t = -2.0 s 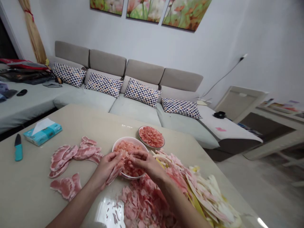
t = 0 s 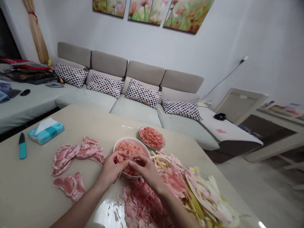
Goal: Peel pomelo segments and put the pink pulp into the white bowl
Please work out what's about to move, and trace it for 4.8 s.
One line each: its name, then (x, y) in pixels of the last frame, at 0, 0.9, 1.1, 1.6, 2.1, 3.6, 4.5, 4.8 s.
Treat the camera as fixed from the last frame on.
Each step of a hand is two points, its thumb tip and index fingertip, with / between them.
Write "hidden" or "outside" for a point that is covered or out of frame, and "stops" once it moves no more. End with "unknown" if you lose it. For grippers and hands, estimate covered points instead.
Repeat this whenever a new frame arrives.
pink pomelo segment: (123, 163) (125, 163) (121, 159) (125, 160) (128, 164) (130, 161) (132, 164) (133, 166)
left hand: (131, 159)/(127, 157) (131, 161)/(128, 159) (129, 158)/(126, 157) (135, 152)/(135, 150) (136, 145)/(140, 151) (135, 160)/(130, 153) (139, 162)/(131, 156) (139, 164)/(132, 157)
right hand: (130, 161)/(129, 160) (133, 161)/(132, 162) (135, 159)/(133, 160) (135, 158)/(133, 150) (133, 162)/(133, 154) (139, 159)/(136, 158) (138, 159)/(136, 160) (143, 157)/(139, 161)

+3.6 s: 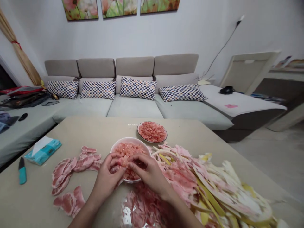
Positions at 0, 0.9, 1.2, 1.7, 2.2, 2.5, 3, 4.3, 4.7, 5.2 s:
pink pomelo segment: (121, 167) (123, 170) (124, 172) (123, 174) (120, 177) (121, 176) (123, 173) (123, 170) stops
left hand: (126, 165)/(122, 158) (130, 166)/(123, 161) (129, 169)/(123, 162) (128, 166)/(122, 161) (129, 169)/(122, 162) (128, 170)/(124, 162) (130, 174)/(125, 165) (128, 173)/(128, 163) stops
right hand: (130, 163)/(127, 162) (129, 164)/(128, 165) (133, 161)/(132, 165) (132, 165)/(129, 158) (137, 163)/(134, 167) (139, 159)/(134, 160) (137, 160)/(136, 166) (128, 166)/(128, 167) (135, 158)/(132, 157) (126, 170)/(124, 161)

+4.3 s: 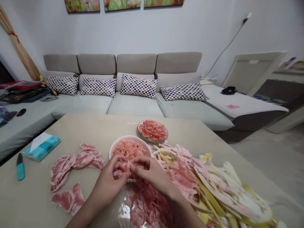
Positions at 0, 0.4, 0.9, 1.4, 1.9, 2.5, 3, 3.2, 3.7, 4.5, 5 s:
pink pomelo segment: (123, 169) (123, 168) (123, 168) (122, 171) (122, 172) (122, 171) (122, 171) (122, 171) (121, 172) (111, 192) (105, 185)
left hand: (128, 172)/(128, 162) (128, 170)/(125, 160) (129, 171)/(126, 161) (129, 175)/(127, 161) (131, 175)/(130, 164) (131, 173)/(127, 163) (130, 174)/(128, 162) (131, 174)/(128, 163) (129, 172)/(126, 163) (123, 159)/(122, 159) (97, 154)/(96, 155)
right hand: (129, 166)/(128, 166) (136, 158)/(133, 156) (126, 169)/(124, 160) (129, 172)/(124, 168) (131, 169)/(128, 172) (141, 157)/(136, 153) (127, 173)/(126, 172) (130, 170)/(128, 173) (138, 158)/(140, 166) (134, 165)/(130, 168) (105, 212)/(113, 195)

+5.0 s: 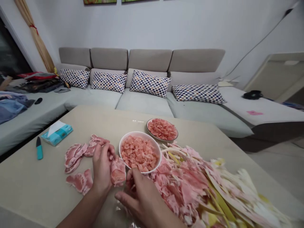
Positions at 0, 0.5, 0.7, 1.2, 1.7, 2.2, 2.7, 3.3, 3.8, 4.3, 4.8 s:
pink pomelo segment: (118, 172) (128, 180) (127, 183) (116, 180) (122, 189) (128, 188) (121, 188) (124, 197) (122, 188) (116, 182) (112, 182)
left hand: (111, 143)/(110, 144) (125, 174)/(132, 162) (132, 196)/(132, 177) (108, 181)/(118, 167) (127, 194)/(128, 181) (125, 197)/(122, 165) (120, 176)/(122, 168) (120, 197)/(120, 186) (124, 189)/(122, 170) unknown
right hand: (117, 196)/(123, 183) (131, 183)/(130, 196) (134, 187)/(134, 201) (161, 187)/(148, 183) (132, 185)/(131, 195) (138, 188)/(134, 196) (134, 191)/(126, 194) (139, 192)/(137, 197) (137, 185)/(135, 190) (143, 176)/(140, 182) (140, 175)/(139, 180)

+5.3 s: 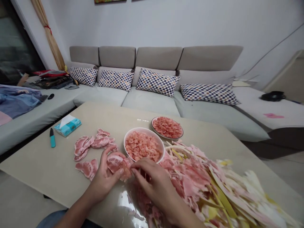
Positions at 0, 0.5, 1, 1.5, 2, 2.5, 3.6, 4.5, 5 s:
pink pomelo segment: (119, 165) (119, 167) (119, 163) (121, 168) (122, 171) (131, 161) (134, 166) (118, 167) (133, 151)
left hand: (124, 168)/(116, 147) (124, 170)/(116, 148) (117, 158)/(113, 146) (124, 169)/(124, 158) (122, 175)/(125, 158) (129, 162)/(130, 151) (136, 167)/(137, 157) (118, 168)/(121, 164) (141, 150)/(142, 145)
right hand: (136, 170)/(131, 169) (138, 179)/(136, 184) (134, 184)/(128, 172) (132, 174)/(127, 165) (137, 165)/(133, 166) (141, 152)/(137, 153) (162, 140)/(159, 145) (153, 144)/(149, 144) (155, 144)/(149, 142)

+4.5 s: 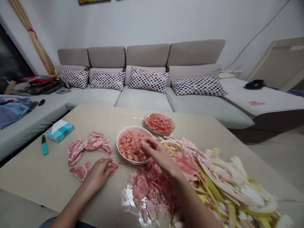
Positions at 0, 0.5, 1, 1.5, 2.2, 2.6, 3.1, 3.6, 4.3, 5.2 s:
pink pomelo segment: (112, 167) (123, 150) (132, 150) (129, 150) (117, 147) (127, 149) (132, 150) (133, 150) (131, 147) (129, 148)
left hand: (111, 168)/(114, 164) (131, 148)/(132, 143) (132, 144)/(130, 139) (132, 151)/(131, 144) (125, 144)/(122, 140) (130, 148)/(129, 141) (130, 147)/(131, 142) (132, 148)/(132, 144) (130, 146)/(133, 144) (129, 149)/(130, 141)
right hand: (141, 142)/(139, 142) (143, 141)/(139, 140) (136, 148)/(132, 149) (134, 150)/(133, 156) (155, 138)/(154, 142) (146, 144)/(143, 145) (143, 156)/(139, 150) (141, 149)/(139, 151) (139, 150)/(135, 145) (153, 150)/(145, 150)

